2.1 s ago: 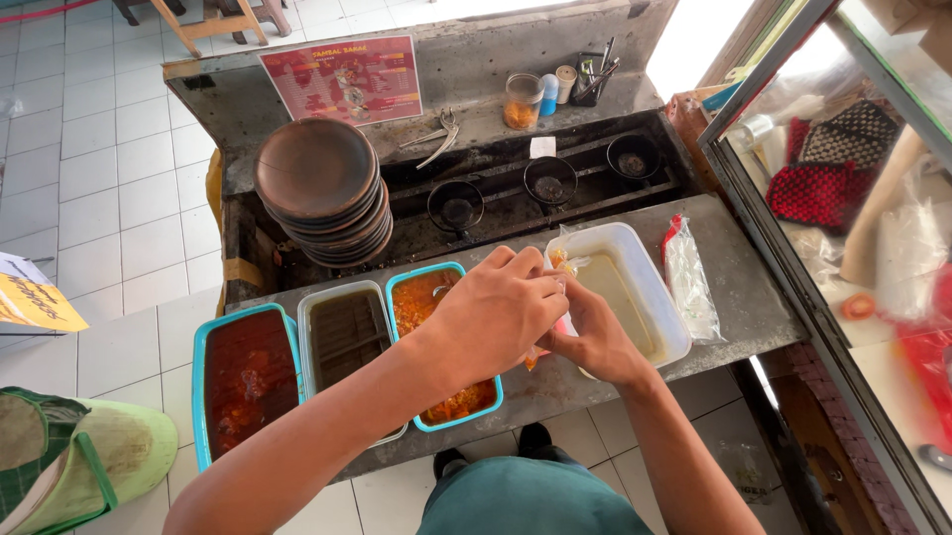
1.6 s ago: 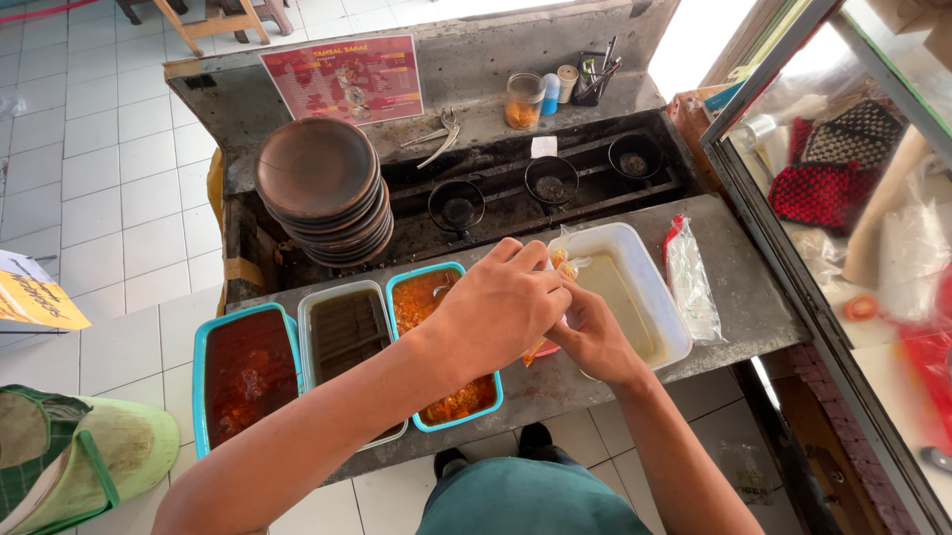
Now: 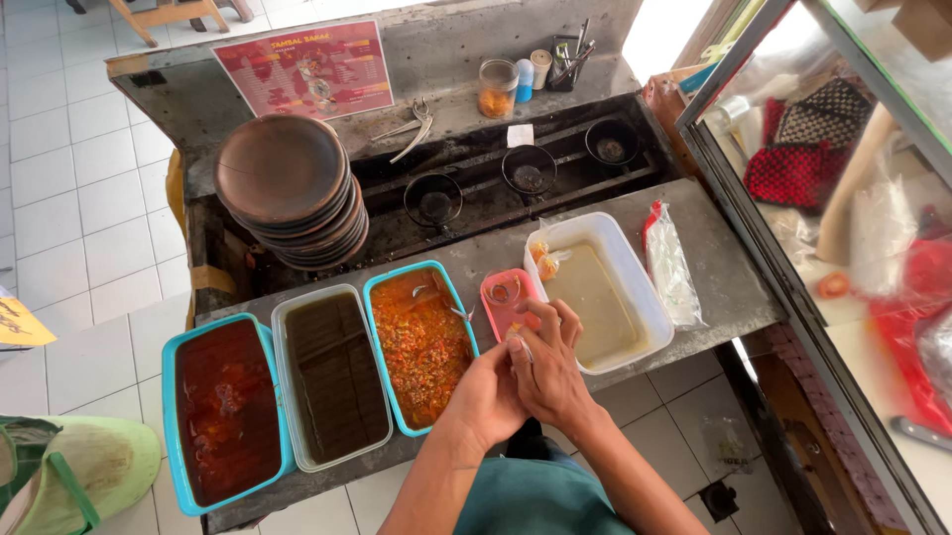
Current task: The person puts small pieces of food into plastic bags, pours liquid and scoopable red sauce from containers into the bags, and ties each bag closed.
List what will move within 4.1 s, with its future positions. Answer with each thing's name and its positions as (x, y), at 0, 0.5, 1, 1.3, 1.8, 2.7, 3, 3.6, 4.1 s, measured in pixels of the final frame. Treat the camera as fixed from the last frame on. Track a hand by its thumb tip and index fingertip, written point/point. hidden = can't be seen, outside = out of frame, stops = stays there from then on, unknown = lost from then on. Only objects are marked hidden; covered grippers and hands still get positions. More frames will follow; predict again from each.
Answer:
small plastic bag of orange sauce: (516, 330) (493, 310) (492, 297) (504, 308) (515, 309) (491, 300) (482, 305) (488, 311) (491, 312)
left hand: (512, 338)/(534, 333) (498, 328)/(502, 328) (489, 316)/(503, 330) (499, 332)/(519, 345) (514, 323)/(544, 329) (496, 322)/(506, 325) (485, 329)/(495, 341) (493, 332)/(503, 341) (492, 338)/(499, 345)
right hand: (514, 343)/(508, 338) (501, 351)/(497, 333) (515, 337)/(508, 339) (515, 352)/(507, 365) (533, 331)/(538, 349) (520, 342)/(527, 368) (528, 341)/(519, 358) (535, 347)/(527, 322) (523, 335)/(499, 346)

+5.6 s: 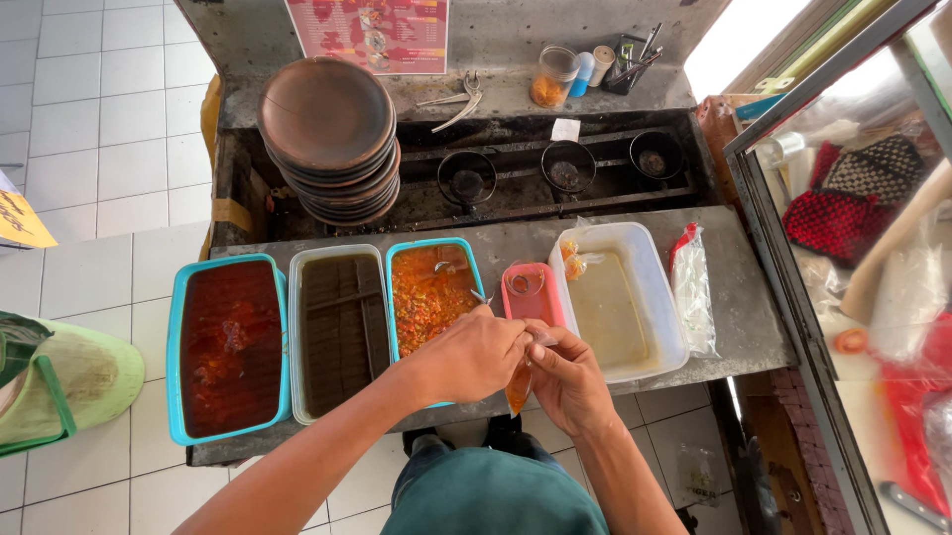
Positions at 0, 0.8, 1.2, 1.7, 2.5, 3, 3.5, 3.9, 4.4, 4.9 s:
small plastic bag of orange sauce: (519, 383) (533, 377) (537, 383) (541, 384) (535, 370) (533, 369) (536, 338) (537, 339) (545, 356) (544, 345)
left hand: (526, 338)/(542, 339) (541, 333)/(528, 330) (549, 342)/(522, 328) (540, 347)/(517, 325) (530, 334)/(516, 315) (531, 341)/(510, 322) (536, 330)/(520, 320) (536, 336)/(519, 327) (540, 352)/(521, 355) (536, 338)/(536, 328)
right hand: (540, 348)/(536, 332) (556, 311)/(546, 313) (558, 310)/(548, 315) (553, 323)/(542, 318) (536, 336)/(534, 325) (536, 336)/(533, 326) (541, 325)/(539, 316) (548, 334)/(534, 332) (553, 354)/(534, 350) (556, 344)/(541, 342)

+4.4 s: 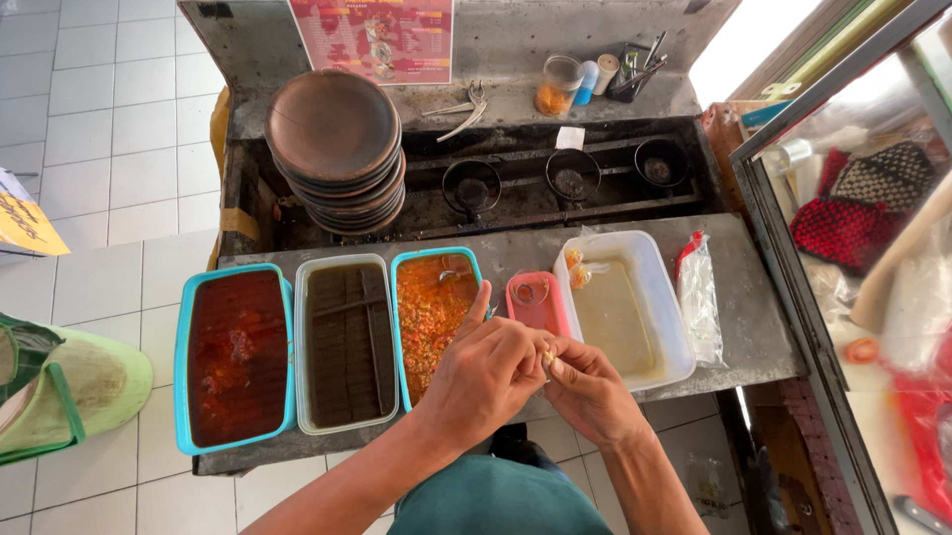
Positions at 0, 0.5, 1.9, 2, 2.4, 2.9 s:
small plastic bag of orange sauce: (546, 363) (544, 352) (546, 354) (546, 354) (529, 366) (526, 367)
left hand: (541, 359)/(521, 363) (537, 345)/(536, 335) (541, 337)/(535, 339) (544, 340)/(537, 344) (529, 336)/(518, 335) (526, 335)/(525, 334)
right hand: (554, 360)/(535, 356) (557, 351)/(542, 349) (559, 343)/(570, 317) (559, 344)/(572, 306) (544, 363)/(553, 318) (529, 346)/(528, 340)

